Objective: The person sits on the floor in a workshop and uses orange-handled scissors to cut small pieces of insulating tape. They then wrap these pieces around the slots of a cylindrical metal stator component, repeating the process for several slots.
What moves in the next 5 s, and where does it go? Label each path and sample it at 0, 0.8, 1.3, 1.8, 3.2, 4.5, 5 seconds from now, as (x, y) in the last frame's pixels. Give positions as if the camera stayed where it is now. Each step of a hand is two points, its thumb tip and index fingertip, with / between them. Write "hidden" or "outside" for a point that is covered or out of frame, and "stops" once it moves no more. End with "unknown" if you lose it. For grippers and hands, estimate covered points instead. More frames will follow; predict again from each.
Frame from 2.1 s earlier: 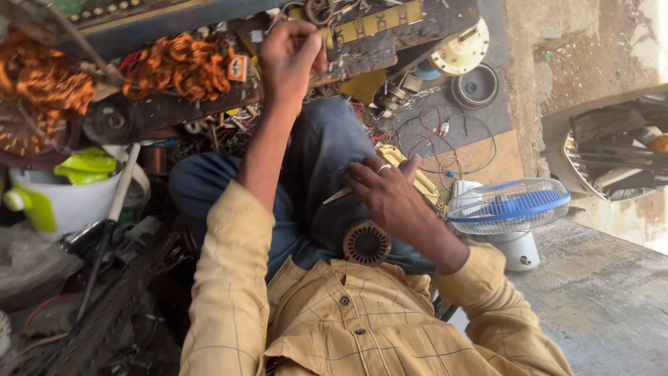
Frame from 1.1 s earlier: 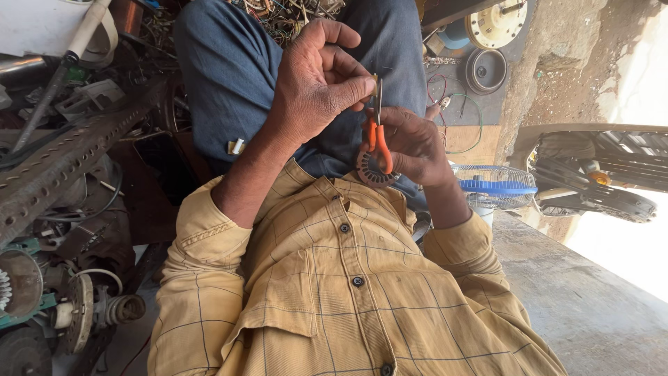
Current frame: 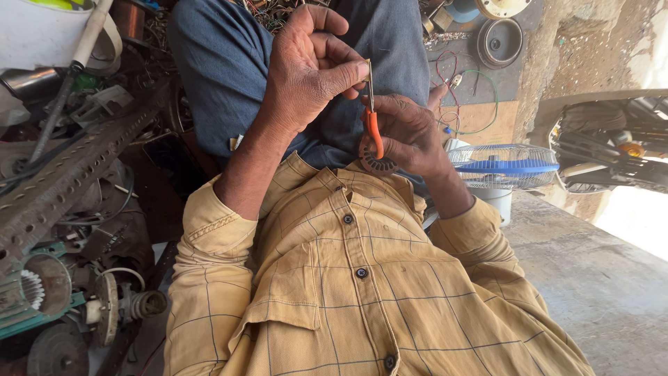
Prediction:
orange-handled scissors: (373, 115) (375, 110) (400, 71) (413, 81) stops
small yellowish insulation piece: (368, 66) (372, 69) (365, 74) (394, 96) (394, 115) hidden hidden
left hand: (364, 63)/(344, 26) (368, 65)/(351, 30) (362, 69)/(354, 34) (385, 94)/(388, 84) (393, 114)/(388, 111) outside (430, 349)/(452, 368)
right hand: (375, 146)/(368, 101) (375, 140)/(369, 96) (404, 102)/(409, 59) (404, 108)/(400, 102) (404, 119)/(408, 113) outside outside

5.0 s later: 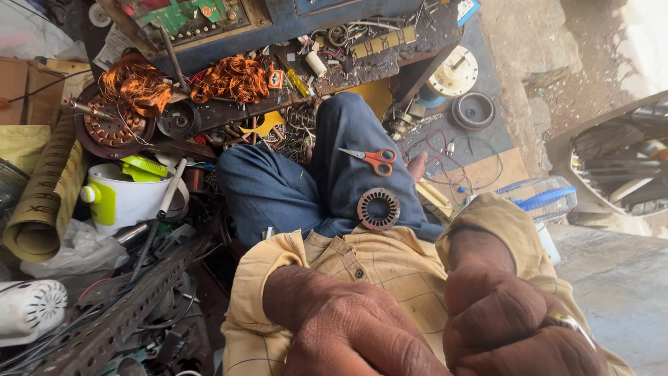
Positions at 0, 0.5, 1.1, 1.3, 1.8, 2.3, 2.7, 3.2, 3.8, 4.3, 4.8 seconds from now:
small yellowish insulation piece: hidden hidden (350, 194) (348, 194) (352, 200) (353, 196) (350, 192) (344, 186) hidden hidden (353, 215)
left hand: (389, 351)/(415, 365) (382, 342)/(414, 357) (343, 196)/(344, 189) (346, 199)/(346, 191) (348, 201)/(346, 196) (351, 198)/(351, 195) (343, 191)/(340, 191) (334, 182)/(337, 182) (366, 338)/(373, 344) (355, 351)/(358, 358) (347, 244)/(350, 236)
right hand: (485, 359)/outside (456, 361)/(453, 364) (357, 196)/(357, 193) (354, 196)/(357, 195) (359, 200)/(356, 201) (362, 200)/(357, 197) (358, 193)/(360, 191) (353, 184)/(352, 180) (437, 337)/(419, 315) (432, 335)/(413, 311) (364, 212)/(356, 203)

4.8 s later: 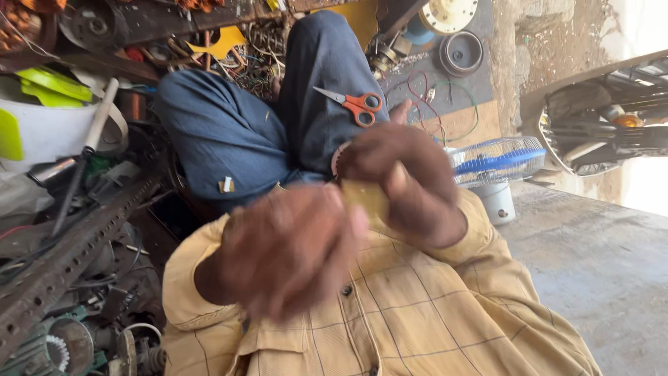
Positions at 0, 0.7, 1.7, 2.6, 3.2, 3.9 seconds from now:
orange-handled scissors: (353, 103) (353, 103) (353, 103) (347, 97) (333, 163) (320, 163)
small yellowish insulation piece: (363, 198) (323, 163) (332, 168) (308, 158) (308, 135) (306, 127)
left hand: (348, 231)/(356, 224) (314, 165)/(312, 161) (331, 174)/(330, 160) (301, 153)/(305, 144) (302, 136)/(285, 105) (302, 126)/(278, 99)
right hand: (383, 200)/(369, 184) (334, 163)/(333, 157) (338, 186)/(337, 172) (359, 114)/(350, 92) (341, 193)/(324, 150) (327, 192)/(311, 152)

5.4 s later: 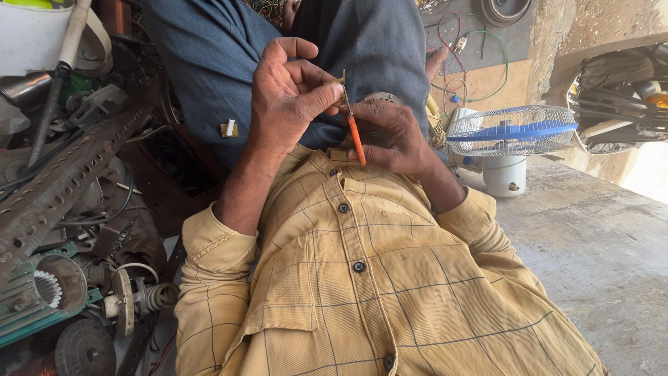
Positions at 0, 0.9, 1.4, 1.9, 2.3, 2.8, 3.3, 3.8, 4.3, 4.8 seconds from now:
orange-handled scissors: (353, 125) (356, 123) (394, 62) (400, 63) stops
round slotted metal stator: (380, 108) (380, 108) (380, 108) hidden hidden hidden (374, 135) (382, 135) (405, 103) (403, 98)
small yellowish insulation piece: (342, 87) (346, 100) (341, 95) (348, 114) (353, 124) (367, 136) (350, 118) (353, 120) (383, 106) (379, 97)
left hand: (337, 84)/(313, 50) (343, 96)/(323, 62) (333, 100)/(335, 91) (341, 115)/(338, 106) (353, 126)/(347, 116) (360, 144)/(362, 130) (347, 125)/(348, 109) (349, 126)/(349, 114) (373, 114)/(370, 100) (373, 106)/(370, 94)
right hand: (352, 156)/(344, 112) (348, 153)/(344, 114) (396, 78)/(403, 77) (358, 119)/(352, 114) (362, 124)/(360, 119) (370, 149)/(370, 141) (365, 154)/(372, 116) (369, 158)/(394, 107) (453, 107)/(450, 39) (447, 115)/(407, 56)

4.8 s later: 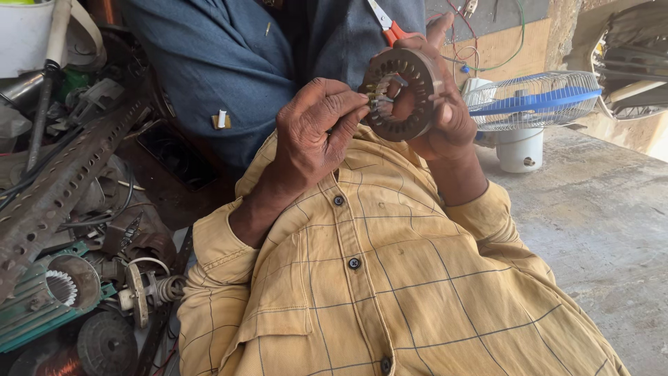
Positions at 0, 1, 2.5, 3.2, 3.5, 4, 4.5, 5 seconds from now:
round slotted metal stator: (400, 94) (381, 98) (379, 95) (370, 62) (369, 68) (376, 71) (362, 78) (370, 85)
small yellowish insulation piece: (372, 99) (368, 95) (360, 95) hidden hidden hidden (380, 74) (387, 81)
left hand: (367, 108)/(362, 97) (361, 96)/(357, 93) (354, 95)/(346, 94) (353, 108)/(344, 79) (354, 111)/(348, 85) (360, 111)/(357, 88) (359, 122)/(355, 98) (360, 131)/(360, 105)
right hand: (446, 114)/(400, 50) (400, 137)/(390, 53) (409, 127)/(384, 43) (389, 77)/(392, 7) (373, 87)/(392, 17) (379, 83)/(401, 18) (385, 79)/(394, 24) (386, 82)/(397, 33)

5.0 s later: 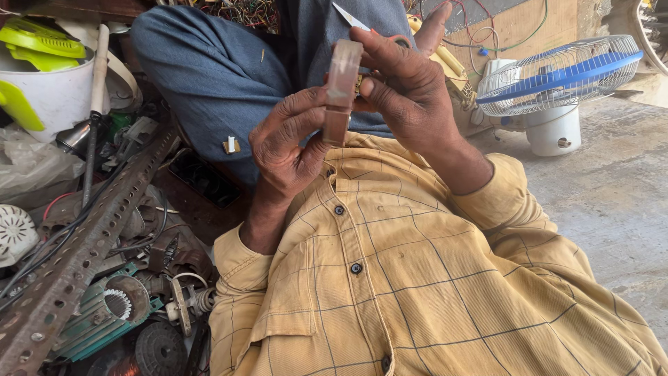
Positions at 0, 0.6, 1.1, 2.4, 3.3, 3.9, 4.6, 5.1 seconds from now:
orange-handled scissors: (363, 29) (363, 29) (363, 29) (363, 29) outside (323, 83) (276, 65) (265, 45)
round slotted metal stator: (342, 92) (374, 81) (370, 83) (418, 70) (421, 92) (417, 86) (411, 81) (375, 63)
small yellowish insulation piece: (359, 85) (344, 95) (339, 89) (393, 82) (393, 93) (390, 90) (383, 80) hidden
left hand: (341, 137)/(335, 113) (354, 124)/(340, 106) (353, 120)/(339, 93) (250, 127)/(246, 113) (331, 13)/(331, 3) (361, 91)/(356, 79) (334, 69)/(322, 57) (335, 19)/(340, 22)
right hand: (360, 86)/(360, 38) (365, 87)/(363, 25) (360, 91)/(361, 27) (398, 85)/(404, 29) (407, 96)/(408, 41) (402, 89)/(407, 37) (400, 79)/(417, 29) (369, 84)/(379, 36)

